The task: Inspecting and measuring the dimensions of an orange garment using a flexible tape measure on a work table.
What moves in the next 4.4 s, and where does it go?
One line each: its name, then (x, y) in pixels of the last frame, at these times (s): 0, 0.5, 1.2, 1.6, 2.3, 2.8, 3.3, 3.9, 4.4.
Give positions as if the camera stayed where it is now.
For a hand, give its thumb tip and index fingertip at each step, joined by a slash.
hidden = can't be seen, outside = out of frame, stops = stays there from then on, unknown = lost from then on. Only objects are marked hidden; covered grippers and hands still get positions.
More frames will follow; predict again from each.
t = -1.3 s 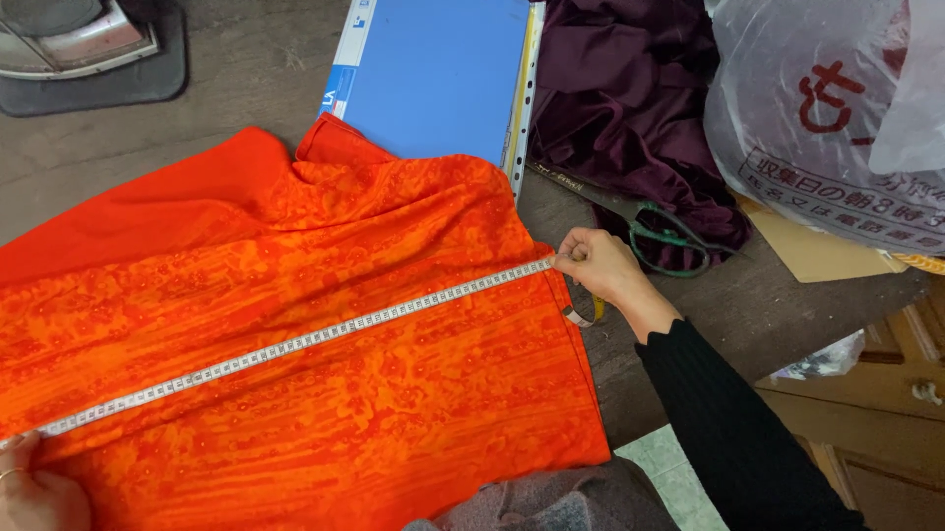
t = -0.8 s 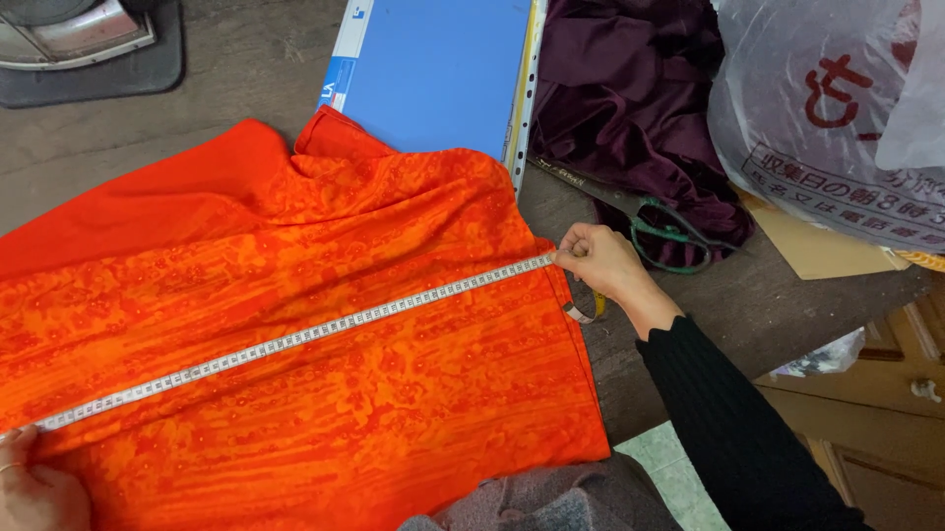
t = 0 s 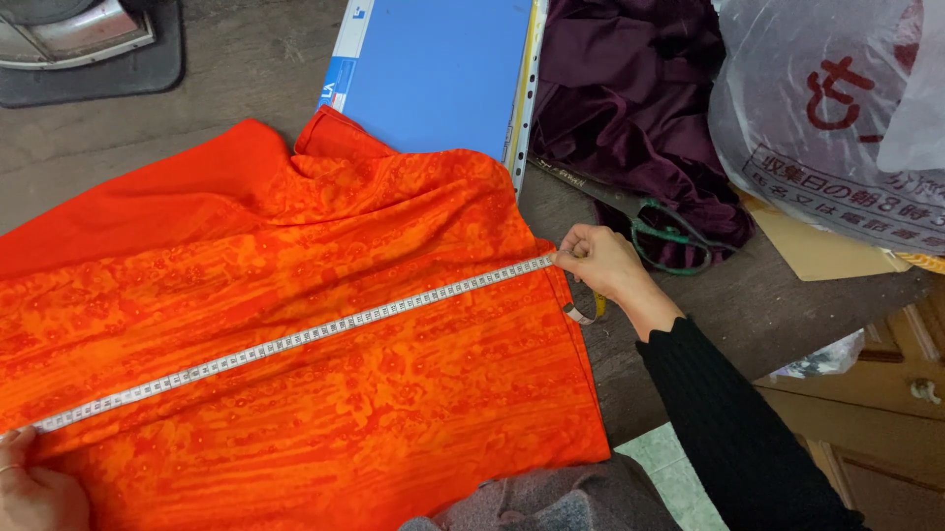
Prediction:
white and yellow tape measure: (303, 338) (303, 338) (301, 337) (302, 334) (283, 340) (296, 351) (375, 284) outside (543, 15)
left hand: (29, 467)/(29, 427) (27, 466)/(28, 426) (182, 371)/(186, 338) (435, 311)/(429, 297) (413, 312)/(398, 297) (438, 318)/(427, 323) (160, 358)/(170, 365) (411, 250)/(387, 193) (451, 391)/(425, 338)
right hand: (553, 255)/(565, 263) (555, 255)/(566, 262) (554, 253)/(565, 262) (560, 256)/(564, 260) (553, 252)/(567, 262) (474, 310)/(472, 284) (669, 155)/(617, 152) outside (506, 165)/(469, 138)

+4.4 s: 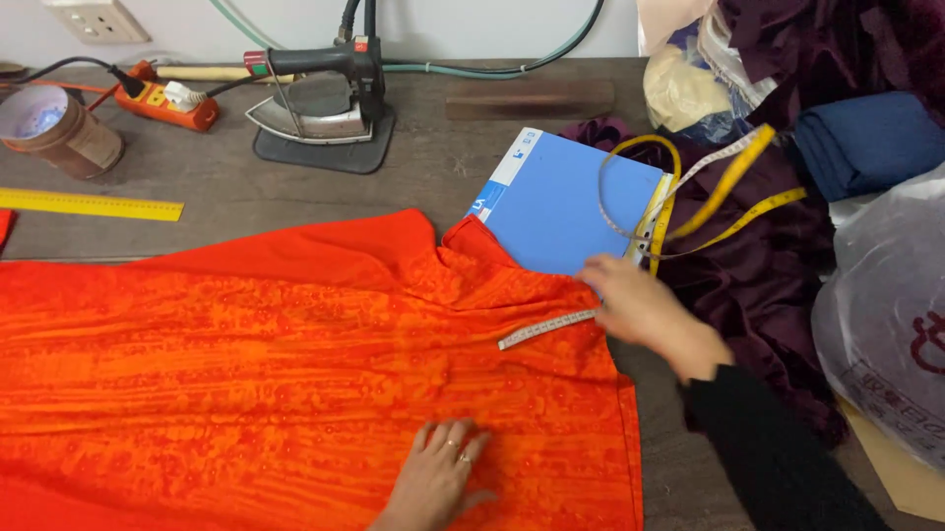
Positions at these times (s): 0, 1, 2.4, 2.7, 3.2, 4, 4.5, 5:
white and yellow tape measure: (667, 199) (637, 229) stops
orange patterned garment: (295, 383) (77, 403) (18, 402) (41, 390) (7, 401) outside outside outside
left hand: (499, 491)/(489, 431) outside outside outside (143, 485)/(136, 452) (119, 477)/(118, 475) (118, 477)/(115, 467) outside
right hand: (605, 306)/(579, 274) (526, 318)/(520, 316) (346, 322)/(354, 326) (364, 355)/(371, 358) (306, 383)/(318, 374) (218, 463)/(227, 433) (168, 466)/(155, 441) (279, 365)/(260, 357)

